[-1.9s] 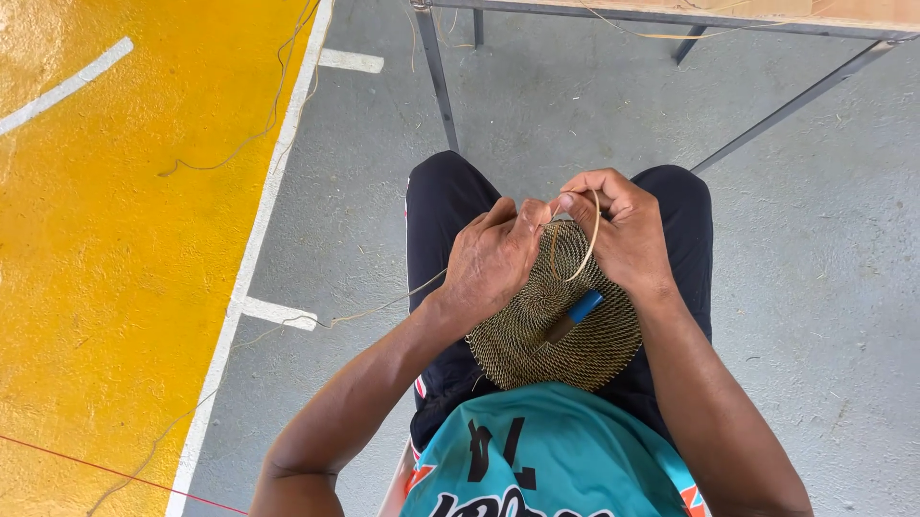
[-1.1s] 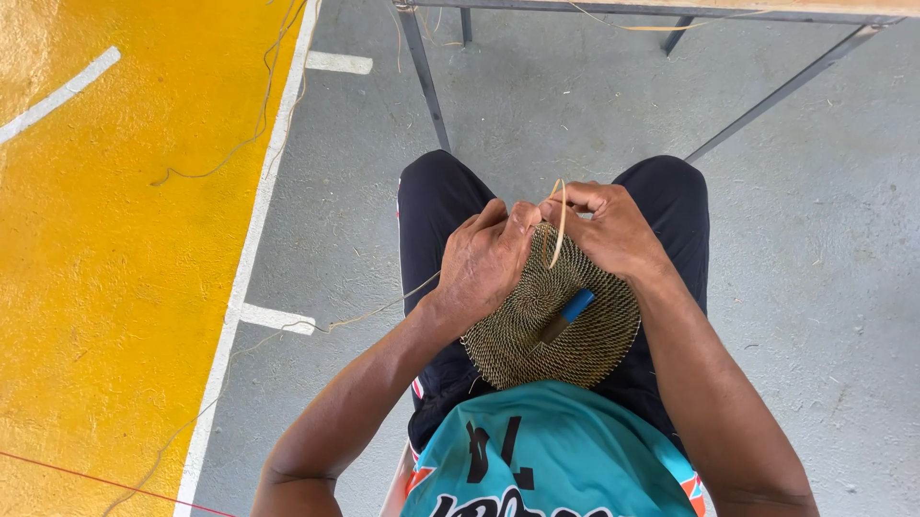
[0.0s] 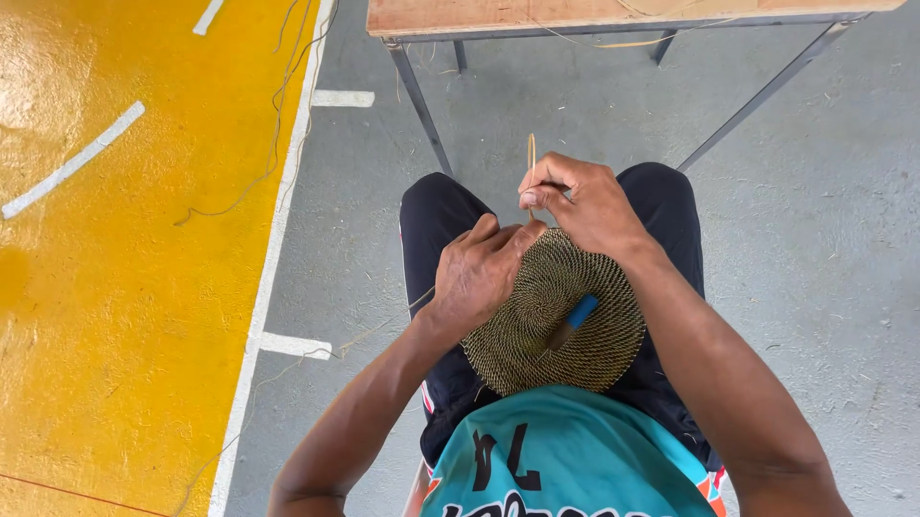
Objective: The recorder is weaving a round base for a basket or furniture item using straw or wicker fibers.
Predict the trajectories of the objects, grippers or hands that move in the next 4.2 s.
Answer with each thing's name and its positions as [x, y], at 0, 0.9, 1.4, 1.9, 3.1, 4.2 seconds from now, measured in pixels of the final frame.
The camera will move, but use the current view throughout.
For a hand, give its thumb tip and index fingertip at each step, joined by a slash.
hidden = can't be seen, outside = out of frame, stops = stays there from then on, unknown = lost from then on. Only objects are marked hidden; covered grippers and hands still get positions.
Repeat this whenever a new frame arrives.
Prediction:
round woven base: [553, 312] [554, 308] [535, 306] [544, 311] stops
short flat straw weaving strip: [532, 165] [524, 287] [532, 304] [589, 250] [579, 246] [600, 233]
long thin wicker core strand: [391, 319] [386, 318] [372, 291] [390, 311] [394, 309] [375, 329]
left hand: [523, 246]/[540, 220] [518, 237]/[528, 213] [508, 229]/[530, 188] [529, 246]/[534, 223] [534, 247]/[527, 240] [505, 264]/[491, 263]
right hand: [526, 194]/[527, 191] [513, 357]/[515, 359] [604, 259]/[597, 246] [558, 210]/[555, 206] [551, 230]/[548, 235] [575, 248]/[560, 238]

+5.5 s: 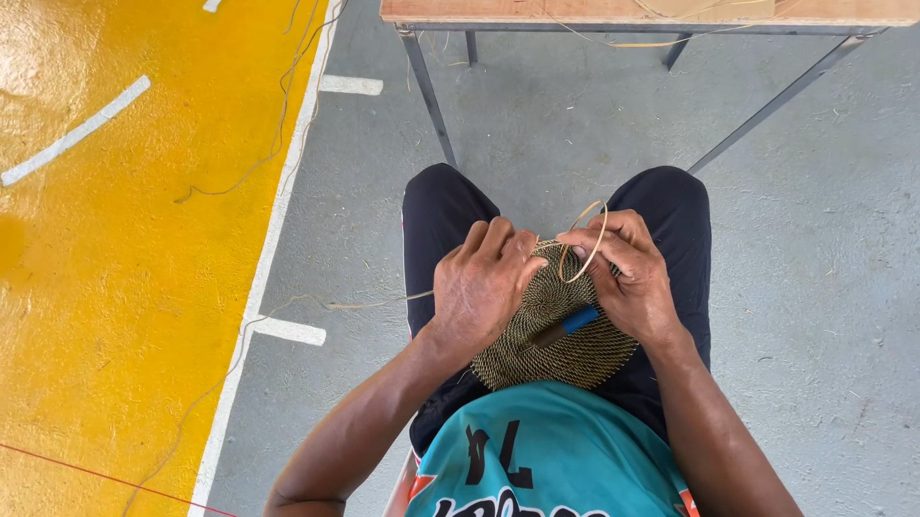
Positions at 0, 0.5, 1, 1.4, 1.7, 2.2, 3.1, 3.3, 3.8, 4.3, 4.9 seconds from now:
short flat straw weaving strip: [599, 238] [568, 194] [566, 209] [559, 214] [559, 216] [571, 176] [555, 202] [552, 218] [537, 291] [571, 236] [562, 228]
long thin wicker core strand: [385, 302] [391, 287] [387, 289] [385, 289] [382, 272] [391, 286] [388, 288] [387, 294] [386, 307] stops
left hand: [547, 263]/[527, 244] [529, 235]/[519, 223] [526, 241]/[522, 228] [535, 241]/[527, 228] [529, 244]/[530, 232] [542, 245]/[530, 237] [530, 233]/[524, 226] [527, 242]/[517, 243] [529, 246]/[526, 233] stops
right hand: [576, 255]/[561, 244] [579, 239]/[583, 213] [566, 237]/[569, 229] [561, 241]/[562, 232] [532, 269]/[536, 248] [562, 196]/[566, 194] [547, 271]/[531, 271] [523, 311]/[514, 303] [562, 298]/[567, 292] [548, 215]/[550, 208] [554, 214]/[546, 220]

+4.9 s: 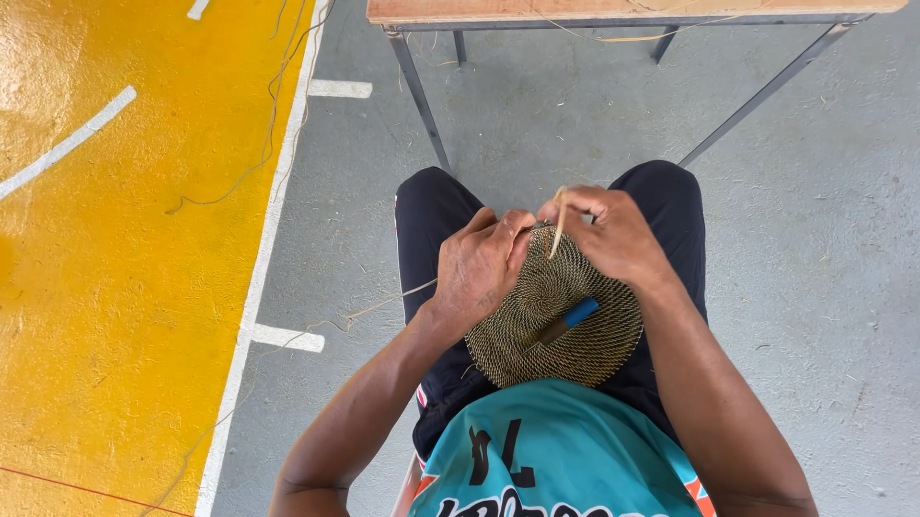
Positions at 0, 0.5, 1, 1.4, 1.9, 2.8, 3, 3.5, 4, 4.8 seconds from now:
short flat straw weaving strip: [561, 220] [577, 206] [579, 210] [570, 212] [558, 275] [578, 233] [580, 234] [570, 173] [546, 175] [549, 282]
long thin wicker core strand: [391, 300] [386, 265] [394, 271] [399, 274] [402, 275] [395, 275] [395, 274] [399, 271] [401, 274] [400, 278]
left hand: [531, 237]/[526, 224] [540, 227]/[532, 223] [542, 228]/[536, 228] [543, 227]/[531, 227] [541, 234]/[551, 216] [540, 231]/[539, 219] [544, 234]/[539, 220] [546, 231]/[542, 226] [535, 236]/[556, 213] [527, 230]/[540, 214]
right hand: [553, 206]/[544, 212] [564, 232]/[558, 214] [568, 250]/[572, 243] [543, 285]/[539, 290] [588, 280]/[596, 269] [562, 207]/[556, 206] [562, 211]/[557, 205] [563, 210]/[561, 211] [561, 236]/[559, 224] [535, 366]/[533, 364]

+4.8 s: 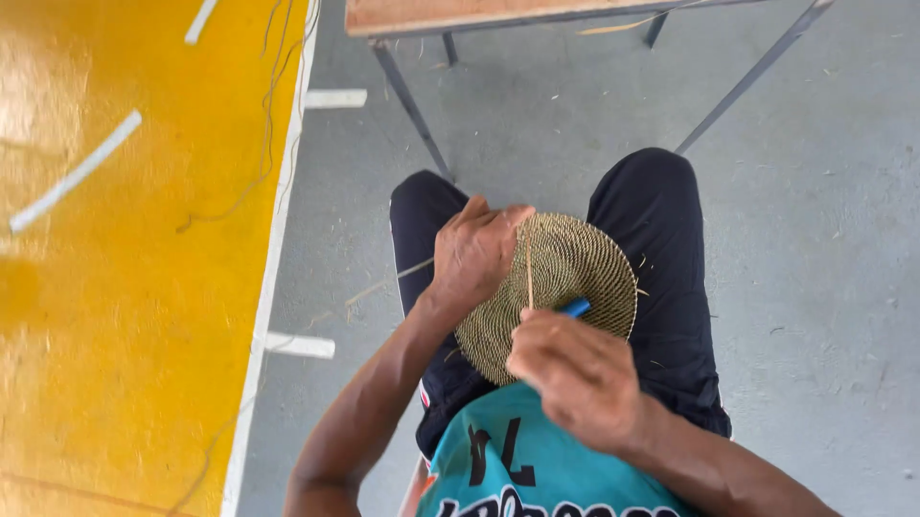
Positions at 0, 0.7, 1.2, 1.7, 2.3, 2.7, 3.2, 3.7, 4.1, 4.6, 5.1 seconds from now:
short flat straw weaving strip: [529, 276] [565, 220] [560, 230] [546, 214] [509, 175] [516, 205] [519, 258] [542, 210] [541, 220] [525, 203] [509, 262]
left hand: [514, 224]/[525, 208] [514, 229]/[511, 222] [516, 229]/[514, 218] [519, 226]/[516, 219] [516, 224]/[525, 206] [517, 224]/[520, 205] [507, 217]/[503, 194] [505, 230]/[507, 198] [507, 231]/[506, 206] [499, 227]/[499, 216] [503, 220]/[495, 223]
right hand: [520, 360]/[516, 358] [533, 203]/[533, 194] [529, 212]/[526, 209] [525, 244]/[532, 236] [547, 195]/[544, 183] [524, 272]/[515, 270] [536, 303]/[524, 304] [522, 191]/[520, 182] [522, 201]/[520, 200] [525, 250]/[515, 243] [519, 305]/[510, 304]

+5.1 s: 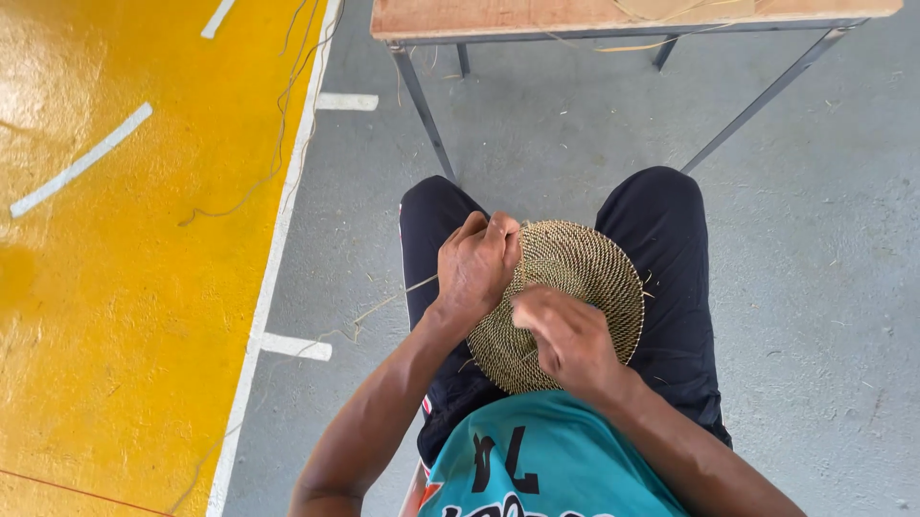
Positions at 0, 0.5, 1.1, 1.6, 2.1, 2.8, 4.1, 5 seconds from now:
round woven base: [555, 306] [538, 309] [548, 323] [550, 325] [554, 322] stops
short flat straw weaving strip: [522, 273] [560, 261] [554, 313] [559, 309] [565, 298] [591, 203] [595, 231] [571, 218]
long thin wicker core strand: [395, 296] [387, 248] [375, 268] [365, 219] [377, 216] [397, 242] [402, 248] [400, 258]
left hand: [516, 231]/[508, 234] [530, 227]/[528, 223] [516, 263]/[510, 261] [511, 236]/[499, 228] [535, 258]/[515, 238] [556, 248]/[550, 235] [547, 241]/[550, 228] [539, 242]/[548, 220]
right hand: [529, 315]/[521, 314] [571, 279]/[588, 243] [570, 263]/[560, 244] [581, 262]/[566, 251] [580, 260]/[568, 234] [567, 254]/[572, 245] [581, 212]/[577, 211] [548, 246]/[557, 237]

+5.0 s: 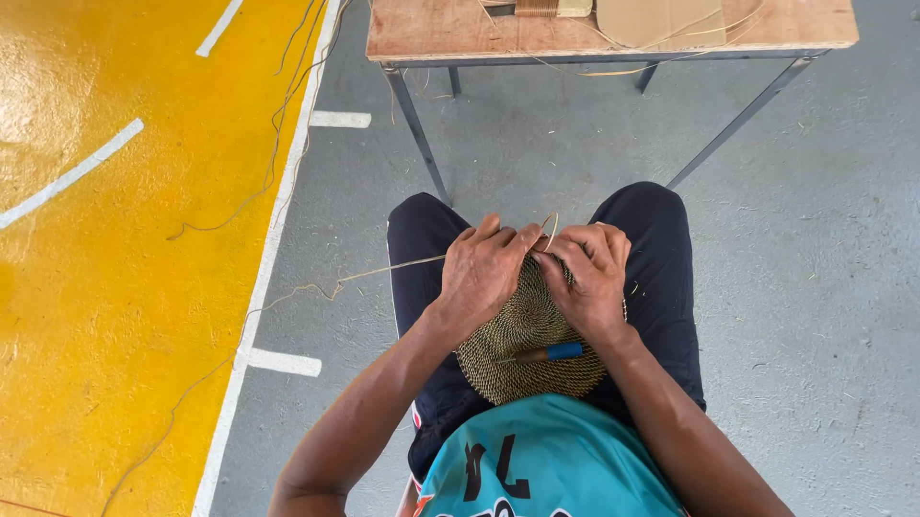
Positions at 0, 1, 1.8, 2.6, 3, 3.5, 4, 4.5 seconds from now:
short flat straw weaving strip: [555, 225] [529, 209] [540, 228] [560, 235] [546, 234] [521, 267] [529, 240] [540, 238]
long thin wicker core strand: [391, 267] [389, 275] [388, 283] [389, 284] [390, 279] [381, 288] stops
left hand: [525, 250]/[533, 228] [520, 254]/[533, 226] [519, 255]/[526, 234] [520, 252]/[519, 237] [512, 251]/[522, 229] [512, 246]/[502, 248] [510, 261]/[521, 234] [514, 250]/[507, 248]
right hand: [534, 253]/[542, 243] [543, 252]/[534, 250] [561, 212]/[558, 199] [536, 230]/[532, 231] [542, 251]/[536, 234] [532, 307]/[523, 306] [534, 219]/[523, 204] [530, 225]/[528, 222]

